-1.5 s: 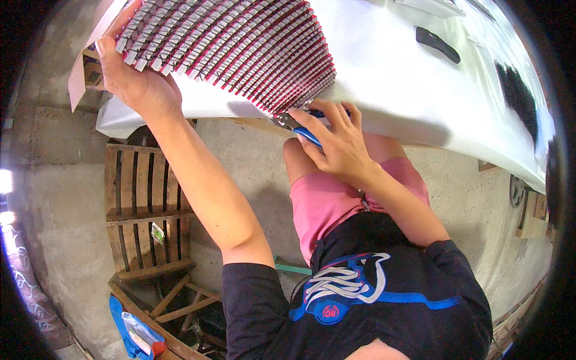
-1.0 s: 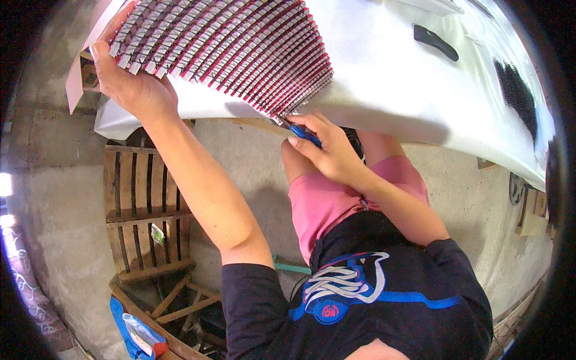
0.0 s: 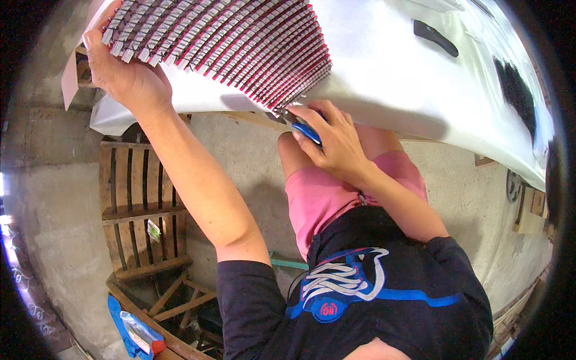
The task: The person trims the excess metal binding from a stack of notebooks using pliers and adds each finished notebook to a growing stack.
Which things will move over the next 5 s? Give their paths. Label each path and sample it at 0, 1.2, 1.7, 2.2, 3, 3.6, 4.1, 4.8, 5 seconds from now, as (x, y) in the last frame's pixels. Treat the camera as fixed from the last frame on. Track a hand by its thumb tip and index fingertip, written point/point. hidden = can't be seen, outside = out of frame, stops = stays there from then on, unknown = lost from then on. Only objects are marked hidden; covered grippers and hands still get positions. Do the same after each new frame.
blue-handled cutting pliers: (301, 126) (304, 122) (302, 113) (305, 125) (306, 130) (304, 130) (408, 77) (423, 63) (423, 63)
left hand: (81, 42)/(115, 2) (82, 46)/(117, 2) (81, 48)/(116, 2) (82, 46)/(117, 1) (88, 41)/outside (84, 43)/(115, 5) (51, 117)/(69, 42) (203, 56)/(220, 41) (221, 52)/(230, 40)
right hand: (301, 137)/(296, 109) (305, 135)/(296, 111) (306, 131)/(291, 111) (308, 135)/(298, 113) (305, 140)/(298, 117) (301, 140)/(293, 124) (401, 88)/(400, 64) (334, 80)/(335, 66) (320, 55)/(322, 49)

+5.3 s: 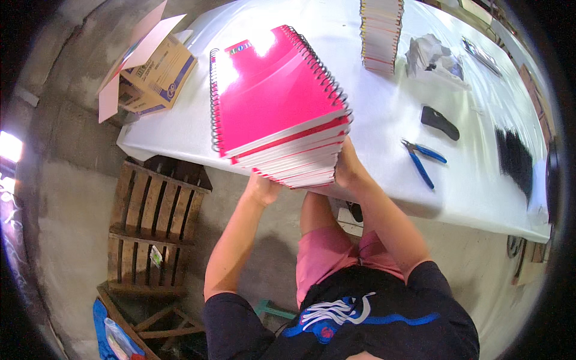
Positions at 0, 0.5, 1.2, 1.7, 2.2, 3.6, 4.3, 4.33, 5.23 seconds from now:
stack of pink spiral notebooks: (281, 108) (318, 95) (329, 99) (329, 98) (320, 86) (292, 111) (303, 105) (292, 111) (288, 109)
left hand: (265, 145)/(284, 142) (275, 157)/(293, 142) (291, 168)/(287, 146) (309, 199)/(297, 179) (242, 98)/(226, 46) (246, 143)/(265, 129) (208, 128)/(220, 99) (208, 131)/(222, 103) (256, 151)/(275, 140)
right hand: (329, 118)/(312, 119) (335, 86)/(324, 81) (326, 188)/(343, 141) (355, 184)/(334, 153) (420, 80)/(373, 21) (339, 149)/(340, 90) (418, 120)/(375, 44) (425, 112)/(382, 47) (379, 117)/(347, 106)

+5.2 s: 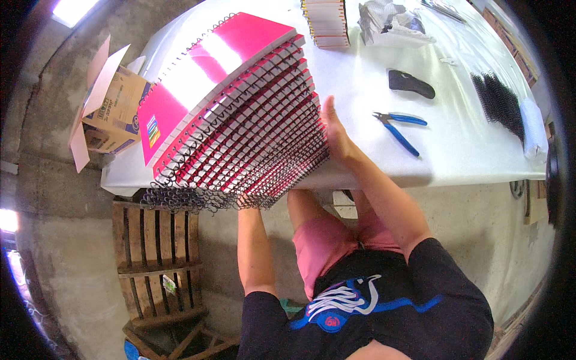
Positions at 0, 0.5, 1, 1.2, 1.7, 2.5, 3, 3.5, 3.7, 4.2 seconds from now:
stack of pink spiral notebooks: (239, 117) (244, 117) (245, 118) (253, 141) stops
blue-handled cutting pliers: (399, 126) (399, 126) (399, 126) (399, 126) (389, 124) (298, 201) (301, 198) (306, 202) (302, 199) (298, 200)
left hand: (227, 163)/(245, 147) (204, 144)/(224, 127) (198, 139)/(221, 122) (185, 173)/(207, 146) (280, 191)/(272, 184) (276, 193)/(274, 188) stops
right hand: (336, 97)/(302, 94) (294, 197)/(280, 201) (294, 199)/(281, 200) (367, 167)/(358, 151) (394, 133)/(396, 110) (307, 206)/(304, 185) (316, 201)/(306, 185) (321, 204)/(306, 182) (318, 202)/(301, 180) (310, 203)/(299, 183)

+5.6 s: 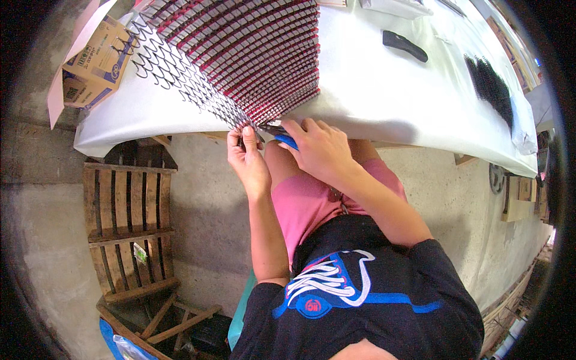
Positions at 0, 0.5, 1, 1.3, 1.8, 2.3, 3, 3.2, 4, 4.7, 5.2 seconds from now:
blue-handled cutting pliers: (283, 136) (276, 134) (284, 132) (278, 133) (282, 133) (272, 130) (277, 128) (273, 127) (272, 126) (277, 125) (271, 121)
bunch of black wire offcuts: (241, 142) (241, 147) (244, 144) (237, 140) (234, 141) (235, 144) (229, 139) (226, 139) (227, 140) (235, 141) (221, 135)
left hand: (246, 126)/(251, 130) (248, 131)/(249, 129) (230, 145)/(235, 130) (239, 127)/(242, 127) (241, 125)/(242, 121) (243, 127)/(243, 123) (228, 126)/(233, 118) (231, 120)/(234, 119) (234, 123)/(234, 117) (217, 133)/(228, 119) (224, 116)/(224, 116)
right hand: (290, 148)/(289, 124) (283, 142)/(283, 120) (290, 139)/(285, 111) (284, 140)/(280, 113) (288, 141)/(285, 114) (286, 140)/(278, 113) (286, 134)/(278, 104) (284, 137)/(277, 108) (284, 133)/(277, 104) (284, 131)/(278, 101) (287, 126)/(277, 99)

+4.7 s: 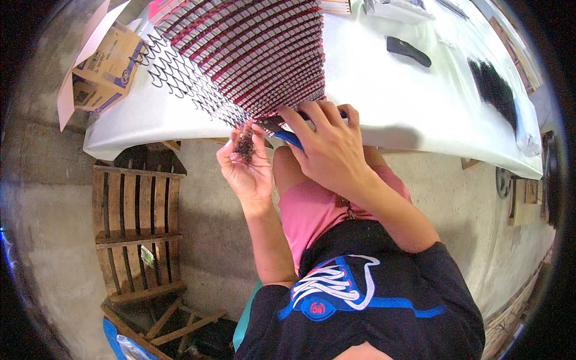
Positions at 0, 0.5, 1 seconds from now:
bunch of black wire offcuts: (244, 148) (230, 142) (231, 142)
left hand: (227, 139)/(237, 126) (233, 123)/(233, 123) (236, 123)/(234, 121)

